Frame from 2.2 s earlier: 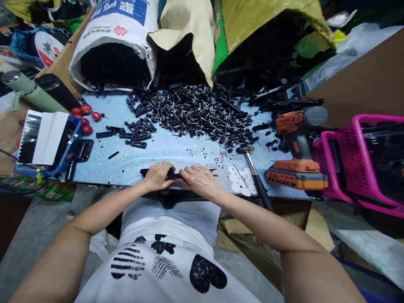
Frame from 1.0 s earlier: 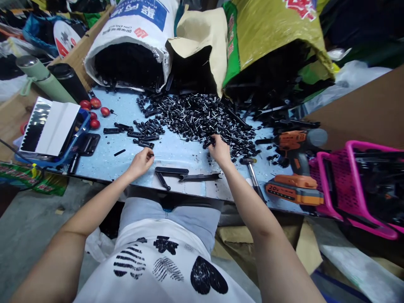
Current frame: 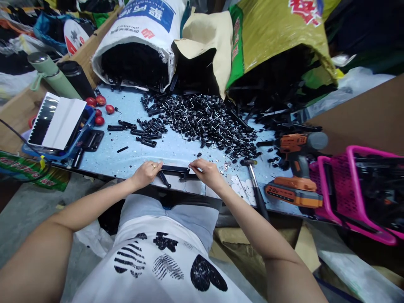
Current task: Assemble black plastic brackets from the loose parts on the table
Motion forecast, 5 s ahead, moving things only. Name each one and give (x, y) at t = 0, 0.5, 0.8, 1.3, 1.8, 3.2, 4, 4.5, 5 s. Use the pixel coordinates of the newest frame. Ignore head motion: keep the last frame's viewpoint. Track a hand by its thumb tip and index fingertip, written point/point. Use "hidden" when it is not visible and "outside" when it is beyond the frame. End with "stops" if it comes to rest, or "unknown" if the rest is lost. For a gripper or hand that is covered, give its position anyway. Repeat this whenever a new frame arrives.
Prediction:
black plastic bracket housing: (175, 169) (179, 170) (180, 167) (178, 180) (191, 206) (175, 141) stops
long black plastic arm: (194, 177) (191, 176) (193, 174) (196, 186) (200, 207) (173, 137) stops
black plastic bracket housing: hidden hidden hidden hidden hidden (183, 126) (184, 164) stops
short black plastic link: hidden hidden hidden hidden hidden (151, 118) (174, 157) (175, 162) (177, 158)
left hand: (158, 167)/(163, 164) (176, 180)/(181, 168) (178, 175)/(181, 165) (178, 176)/(168, 177) unknown
right hand: (191, 166)/(188, 167) (191, 179)/(187, 168) (190, 176)/(197, 169) (195, 193)/(205, 189) (194, 182)/(182, 171) (183, 132)/(178, 124) (185, 156)/(181, 147) (183, 166)/(179, 151) (179, 167)/(181, 149)

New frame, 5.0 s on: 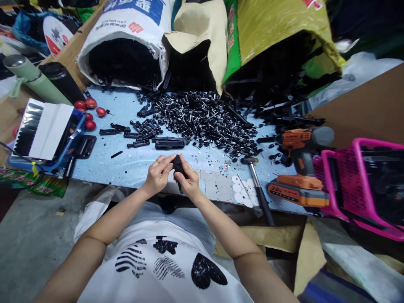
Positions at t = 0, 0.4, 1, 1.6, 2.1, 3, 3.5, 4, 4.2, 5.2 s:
black plastic bracket housing: (179, 170) (178, 169) (165, 172) (166, 174) (163, 173) (171, 171) stops
short black plastic link: (172, 164) hidden hidden hidden hidden (162, 181) stops
long black plastic arm: hidden hidden (246, 122) (192, 185) (190, 185) (193, 178) (197, 179) stops
small black-headed metal pin: hidden hidden hidden hidden hidden hidden hidden (163, 130) (154, 162) (157, 169)
small black-headed metal pin: hidden hidden hidden hidden hidden hidden (197, 145) (209, 153) (197, 160) (186, 172)
left hand: (170, 165)/(176, 156) (175, 172)/(186, 169) (192, 171)/(188, 150) (186, 188)/(185, 169) (182, 191)/(182, 172) (178, 145)/(179, 139) (172, 130)/(172, 126) (164, 134)/(165, 132) (153, 160)/(156, 160) (156, 171)/(159, 164)
right hand: (175, 174)/(177, 155) (229, 113)/(231, 107) (224, 130)/(222, 131) (191, 189)/(196, 185) (186, 188)/(191, 185) (194, 179)/(196, 174) (199, 147)/(198, 144) (210, 154)/(209, 151) (200, 159)/(199, 155) (190, 178)/(185, 170)

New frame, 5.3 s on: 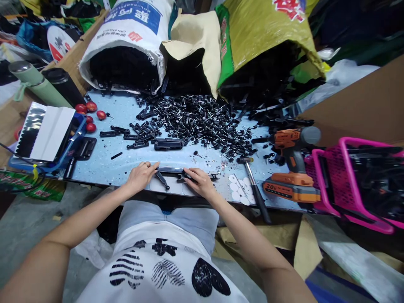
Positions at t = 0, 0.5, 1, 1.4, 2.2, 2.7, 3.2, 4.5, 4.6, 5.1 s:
black plastic bracket housing: (170, 170) (177, 172) (174, 182) (196, 240) (167, 147) (164, 150) stops
short black plastic link: (162, 180) (173, 181) hidden hidden hidden hidden hidden hidden hidden hidden
long black plastic arm: (195, 178) (193, 178) (191, 188) (207, 239) (169, 142) (165, 146) stops
black plastic bracket housing: hidden hidden hidden hidden hidden (188, 82) (187, 178) (178, 164) (179, 163) (180, 169)
short black plastic link: hidden hidden hidden hidden hidden hidden (137, 111) (171, 163) (172, 160) (175, 164)
left hand: (156, 172)/(159, 163) (177, 175)/(172, 168) (175, 178)/(165, 180) (180, 239)/(195, 215) (161, 141)/(159, 127) (142, 116)/(140, 113) (140, 116)/(137, 112) (172, 166)/(174, 153) (171, 166)/(174, 153) (173, 167)/(180, 157)
right hand: (187, 179)/(184, 170) (191, 180)/(200, 176) (193, 193)/(202, 189) (179, 199)/(172, 190) (180, 79)/(185, 82) (192, 83)/(190, 85) (195, 180)/(193, 173) (177, 167)/(177, 149) (177, 167)/(177, 149) (177, 173)/(181, 154)

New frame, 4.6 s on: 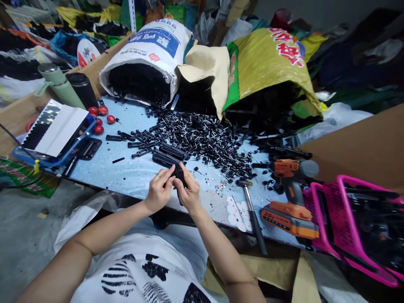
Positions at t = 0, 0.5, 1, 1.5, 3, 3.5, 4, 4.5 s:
black plastic bracket housing: (179, 177) (179, 183) (173, 182) (174, 190) (173, 189) (170, 188) (166, 187) (165, 189)
long black plastic arm: hidden hidden hidden hidden (234, 148) (198, 188) (188, 200) (188, 199)
left hand: (171, 178)/(175, 166) (173, 180)/(181, 171) (166, 177)/(168, 170) (159, 188)/(160, 178) (162, 187)/(164, 180) (175, 192)/(178, 182) (181, 199)/(180, 185) (183, 204)/(179, 190)
right hand: (176, 181)/(179, 163) (175, 186)/(182, 168) (172, 183)/(173, 168) (232, 137)/(238, 135) (236, 155)/(241, 154) (205, 193)/(207, 187) (186, 205)/(190, 201) (192, 201)/(195, 200)

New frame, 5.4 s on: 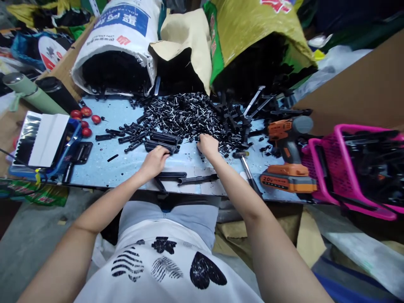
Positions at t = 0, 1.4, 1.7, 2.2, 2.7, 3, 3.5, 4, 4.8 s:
black plastic bracket housing: (171, 175) (174, 176) (177, 175) (171, 240) (162, 170) (158, 155) (154, 155) stops
long black plastic arm: (198, 179) (188, 181) (192, 180) (194, 241) (167, 167) (160, 151) (155, 151) stops
black plastic bracket housing: (157, 86) (157, 86) (157, 86) (157, 86) (157, 86) (157, 86) (158, 84) (165, 107) (183, 165)
left hand: (168, 156)/(170, 155) (171, 186)/(174, 175) (177, 171)/(169, 172) (157, 230)/(164, 230) (172, 180)/(172, 160) (173, 162)/(172, 145) (141, 119)/(137, 112) (133, 102)/(127, 96) (163, 167)/(169, 163)
right hand: (200, 141)/(201, 139) (187, 183)/(185, 173) (187, 183)/(198, 179) (198, 243)/(187, 233) (182, 137)/(187, 126) (174, 112)/(176, 106) (155, 91)/(161, 81) unknown

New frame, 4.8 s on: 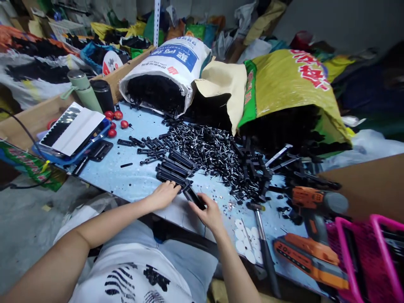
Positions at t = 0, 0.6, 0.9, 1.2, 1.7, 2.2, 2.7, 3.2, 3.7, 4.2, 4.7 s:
black plastic bracket housing: (194, 198) (177, 203) (179, 203) (180, 197) (183, 200) (179, 206) (177, 201) (174, 207) (173, 201) (170, 197) (168, 201)
short black plastic link: (177, 187) (160, 190) (166, 196) (170, 194) (172, 197) (173, 196) (173, 194) hidden hidden hidden hidden
left hand: (173, 191)/(179, 189) (160, 193)/(163, 186) (168, 198)/(172, 188) (168, 200)/(173, 190) (174, 197)/(180, 188) (174, 197)/(182, 189) (173, 193)/(181, 188) (168, 208)/(179, 201) (175, 202)/(181, 197) (180, 200)/(182, 195) (182, 217)/(182, 200)
right hand: (190, 200)/(193, 194) (179, 208)/(179, 196) (174, 198)/(174, 182) (173, 203)/(174, 184) (176, 202)/(180, 183) (175, 204)/(184, 187) (176, 203)/(184, 187) (222, 171)/(226, 165) unknown

